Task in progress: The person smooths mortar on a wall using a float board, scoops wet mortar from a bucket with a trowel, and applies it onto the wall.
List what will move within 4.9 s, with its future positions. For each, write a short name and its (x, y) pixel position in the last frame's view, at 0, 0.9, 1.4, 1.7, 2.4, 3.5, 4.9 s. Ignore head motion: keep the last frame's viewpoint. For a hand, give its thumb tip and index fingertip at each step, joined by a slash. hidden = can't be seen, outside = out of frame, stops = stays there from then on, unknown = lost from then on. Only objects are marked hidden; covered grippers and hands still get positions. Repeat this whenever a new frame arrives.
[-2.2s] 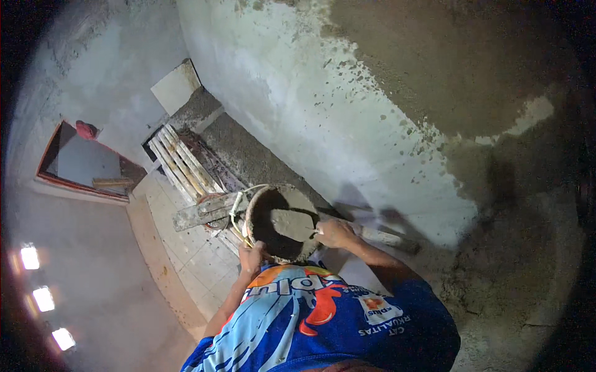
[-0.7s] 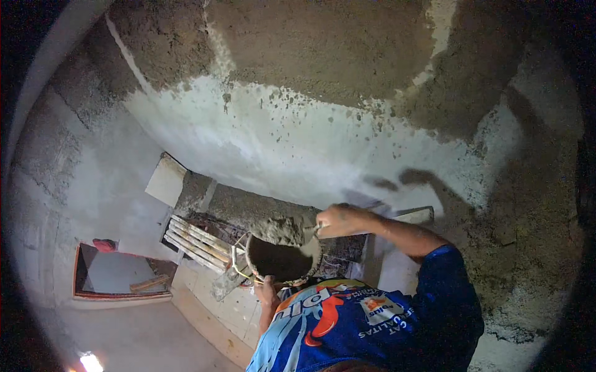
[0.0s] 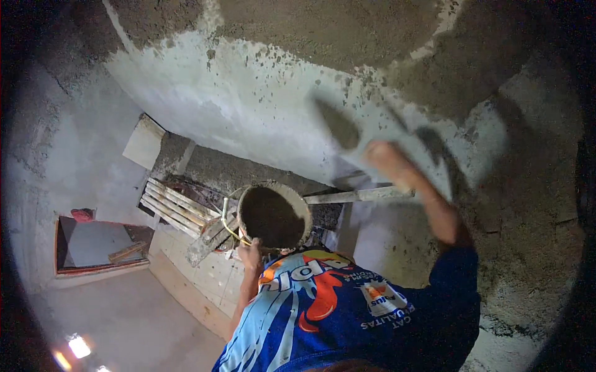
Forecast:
white mortar bucket: (274, 217) (277, 221) (286, 221) (270, 221) (260, 223) (259, 217) (263, 221)
wooden-handled trowel: (346, 135) (412, 81) (306, 218) (282, 200) (304, 52) outside (309, 8)
right hand: (364, 157)/(367, 159) (412, 112)/(412, 108) (314, 229)/(318, 224) (307, 208)/(310, 201) (333, 74)/(333, 71) outside (329, 11)/(316, 15)

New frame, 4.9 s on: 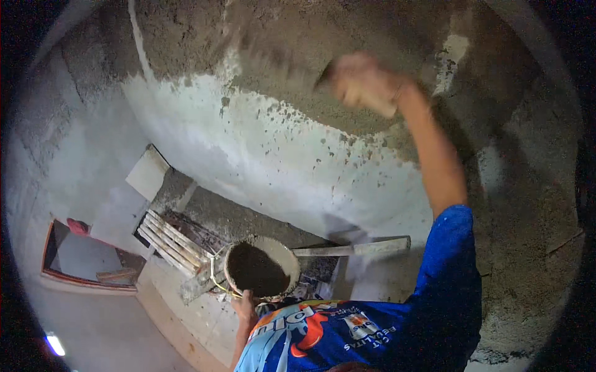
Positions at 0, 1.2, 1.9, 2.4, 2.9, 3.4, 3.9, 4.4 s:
white mortar bucket: (262, 268) (269, 270) (281, 273) (274, 270) (271, 269) (288, 271) (274, 269) (283, 271)
wooden-handled trowel: (324, 76) (342, 139) (305, 261) (290, 241) (385, 134) (310, 264) (372, 127) (298, 263)
left hand: (248, 291)/(246, 287) (256, 295)/(256, 293) (272, 292)/(270, 289) (262, 293)/(259, 289) (259, 293)/(258, 291) (271, 291)/(268, 284) (259, 290)/(255, 284) (265, 291)/(264, 290)
right hand: (341, 81)/(329, 83) (343, 145)/(340, 143) (318, 269)/(317, 265) (324, 243)/(322, 232) (388, 161)/(392, 156) (319, 275)/(321, 271) (373, 139)/(367, 140) (310, 281)/(314, 277)

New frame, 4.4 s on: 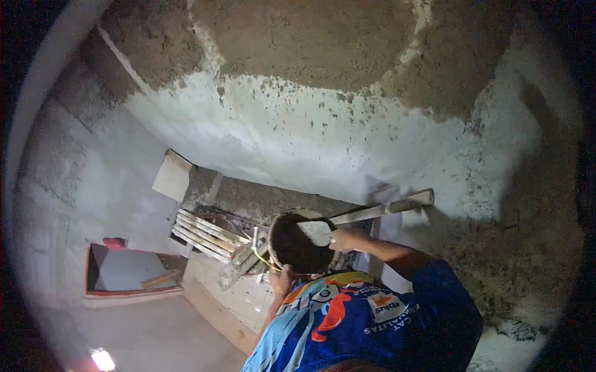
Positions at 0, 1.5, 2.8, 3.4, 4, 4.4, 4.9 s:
white mortar bucket: (303, 243) (289, 245) (239, 268) (256, 241) (237, 245) (236, 250) (262, 224)
wooden-handled trowel: (319, 233) (275, 196) outside (278, 222) (266, 67) (308, 109) (293, 222)
left hand: (287, 266)/(286, 264) (275, 267)/(273, 267) (233, 288)/(228, 285) (240, 262)/(235, 254) (221, 264)/(218, 260) (224, 267)/(219, 258) (240, 244)/(236, 240)
right hand: (333, 250)/(337, 245) (298, 220)/(299, 215) outside (287, 233)/(290, 229) (268, 75)/(272, 70) (326, 134)/(331, 133) (299, 226)/(302, 220)

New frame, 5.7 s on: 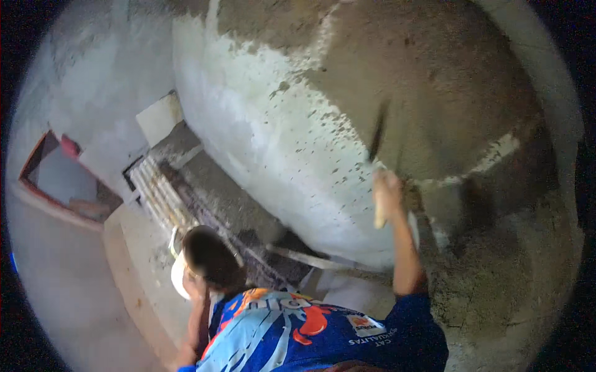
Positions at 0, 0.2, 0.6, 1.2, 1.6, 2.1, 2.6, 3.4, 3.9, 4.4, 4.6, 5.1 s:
white mortar bucket: (209, 260) (232, 253) (275, 242) (236, 262) (231, 266) (262, 264) (232, 269) (228, 269) stops
wooden-handled trowel: (377, 149) (281, 235) (301, 258) (514, 143) (327, 247) (278, 286) (236, 278) (237, 273) stops
long float board: (194, 254) (194, 254) (194, 254) (194, 254) (194, 254) (194, 254) (194, 254) (217, 229) (219, 218) (306, 187) (327, 191) (394, 184)
left hand: (198, 272)/(194, 266) (224, 262)/(219, 253) (252, 252)/(251, 244) (216, 272)/(210, 261) (212, 278)/(209, 270) (250, 277)/(247, 273) (227, 278)/(224, 276) (197, 238)/(201, 242) (189, 230)/(189, 229) (286, 246)/(285, 240) (312, 230)/(313, 228) (178, 303)/(178, 301)
right hand: (375, 175)/(377, 174) (305, 251)/(310, 248) (303, 266)/(307, 260) (511, 152)/(504, 142) (338, 267)/(338, 267) (282, 294)/(279, 287) (238, 283)/(238, 277) (273, 301)/(274, 299) (277, 294)/(277, 292) (283, 255)/(290, 240) (323, 231)/(324, 221) (401, 201)/(401, 190)

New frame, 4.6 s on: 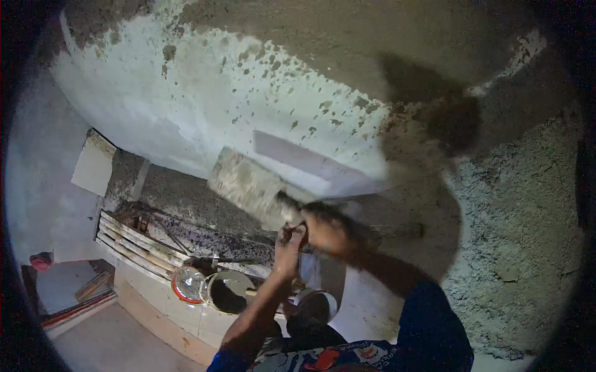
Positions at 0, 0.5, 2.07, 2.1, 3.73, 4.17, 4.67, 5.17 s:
long float board: (289, 205) (383, 113) (267, 23) (267, 23) hidden (468, 66) outside outside
left hand: (298, 234)/(297, 227) (212, 357)/(210, 354) (146, 341)/(143, 342) (135, 332)/(132, 332) (127, 308)/(122, 304) (185, 362)/(182, 362) (95, 270)/(92, 270) (114, 320)/(105, 314)
right hand: (312, 224)/(307, 210) (401, 135)/(396, 121) (263, 43)/(263, 23) (260, 39)/(260, 18) unknown

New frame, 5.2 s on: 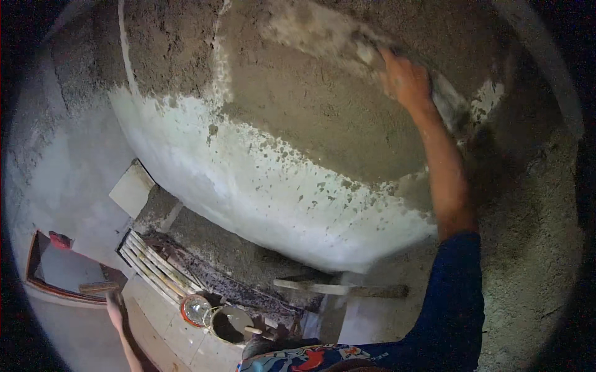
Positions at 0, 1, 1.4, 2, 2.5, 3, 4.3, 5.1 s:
long float board: (371, 54) (417, 90) (395, 5) (427, 9) (426, 11) (446, 58) outside (341, 252)
left hand: (123, 301)/(117, 295) (136, 345)/(129, 345) (99, 248)/(92, 243) (101, 267)/(97, 263) (95, 319)/(94, 316) (120, 340)/(121, 345) (138, 246)/(134, 248) (208, 354)/(208, 357)
right hand: (396, 82)/(396, 59) (441, 120)/(446, 100) (400, 17)/outside (431, 27)/(431, 3) (446, 39)/(446, 15) (472, 79)/(471, 52) (439, 3)/outside (352, 250)/(355, 233)

